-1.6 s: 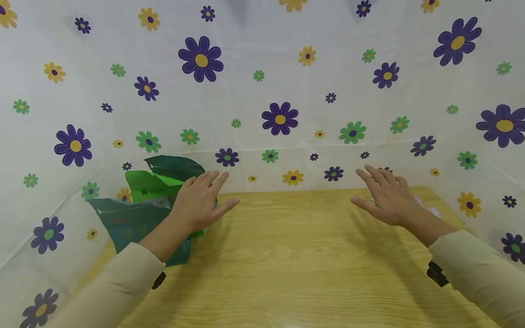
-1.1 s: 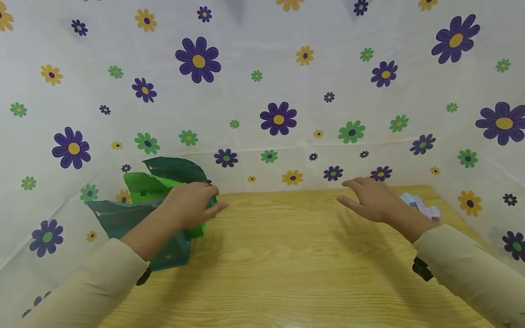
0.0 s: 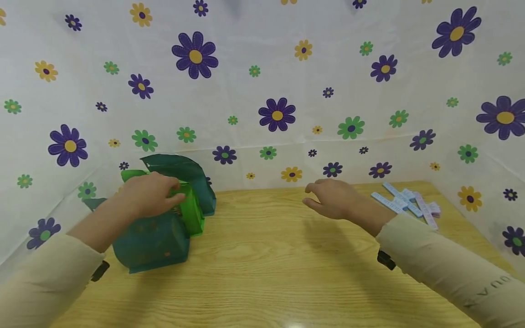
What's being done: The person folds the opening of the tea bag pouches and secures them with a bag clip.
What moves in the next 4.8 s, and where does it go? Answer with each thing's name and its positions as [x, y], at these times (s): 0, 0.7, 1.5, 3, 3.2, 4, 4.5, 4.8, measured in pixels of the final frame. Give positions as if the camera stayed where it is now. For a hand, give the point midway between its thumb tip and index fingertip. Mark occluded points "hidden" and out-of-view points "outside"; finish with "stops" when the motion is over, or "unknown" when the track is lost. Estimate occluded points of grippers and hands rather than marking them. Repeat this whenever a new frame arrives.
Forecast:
teal tea pouch with gold print: [149, 238] [149, 238] [149, 238] [151, 235] [154, 235] [167, 232] [175, 231] [180, 230]
left hand: [179, 194] [156, 193] [136, 198] [122, 197] [123, 198] [137, 196] [146, 194] [153, 192]
right hand: [294, 196] [284, 200] [273, 204] [248, 206] [246, 207] [241, 207] [232, 208] [227, 207]

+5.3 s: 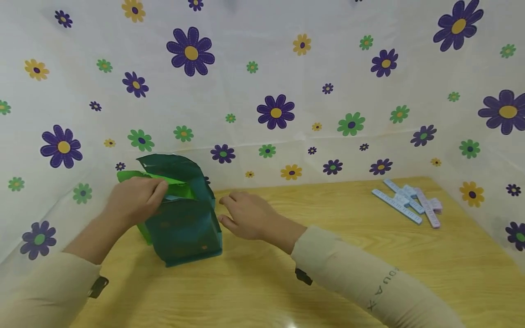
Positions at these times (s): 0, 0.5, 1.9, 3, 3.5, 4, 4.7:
teal tea pouch with gold print: [184, 230] [192, 229] [228, 223] [257, 212] [276, 212] [296, 213] [296, 215]
left hand: [157, 190] [168, 188] [189, 194] [224, 183] [244, 184] [269, 176] [286, 176]
right hand: [215, 207] [211, 204] [247, 198] [265, 187] [285, 187] [304, 186] [302, 180]

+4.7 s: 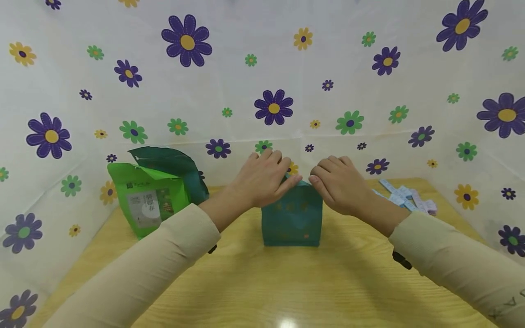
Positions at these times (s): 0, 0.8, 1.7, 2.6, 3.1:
left hand: [283, 173] [284, 176] [283, 180] stops
right hand: [300, 178] [299, 190] [301, 194] [309, 190] [335, 177]

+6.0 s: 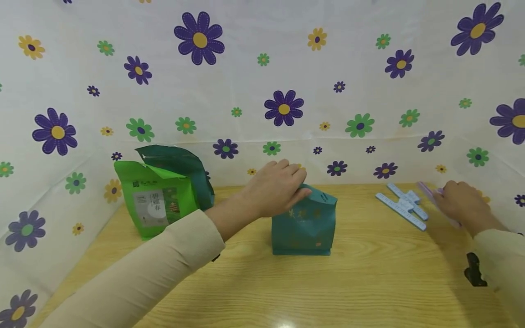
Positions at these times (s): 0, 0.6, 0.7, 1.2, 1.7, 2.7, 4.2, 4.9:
lilac bag clip: hidden [409, 188] [404, 187] [382, 185] [357, 189] [348, 198] [322, 193] [321, 193]
left hand: [292, 188] [293, 186] [294, 186] [293, 187] [292, 189] [294, 187] [278, 184] [265, 212]

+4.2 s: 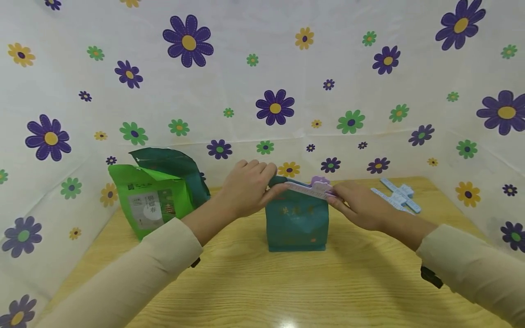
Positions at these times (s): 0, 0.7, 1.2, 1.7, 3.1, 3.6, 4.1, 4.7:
teal tea pouch with gold print: [297, 216] [297, 215] [297, 215] [297, 214] [296, 210] [295, 203] [294, 197] [294, 193]
lilac bag clip: [314, 190] [314, 190] [314, 190] [315, 190] [314, 187] [311, 179] [311, 174] [309, 169]
left hand: [270, 182] [259, 211] [260, 234] [262, 241] [259, 239] [259, 231] [259, 225] [258, 220]
right hand: [318, 199] [318, 216] [313, 236] [313, 240] [308, 233] [307, 225] [306, 220] [306, 216]

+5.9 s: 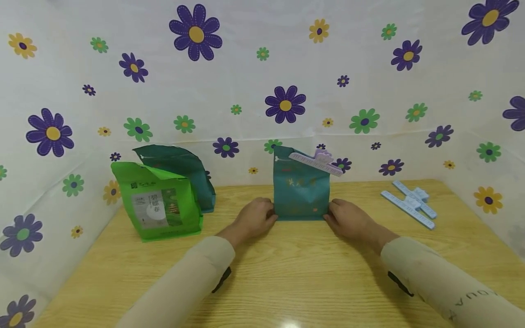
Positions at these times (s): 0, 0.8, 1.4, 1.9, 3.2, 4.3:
teal tea pouch with gold print: [301, 186] [300, 180] [299, 177] [296, 170] stops
lilac bag clip: [317, 162] [316, 156] [315, 154] [312, 148] stops
left hand: [265, 215] [265, 209] [265, 205] [267, 202] unknown
right hand: [316, 213] [314, 207] [313, 206] [312, 202] unknown

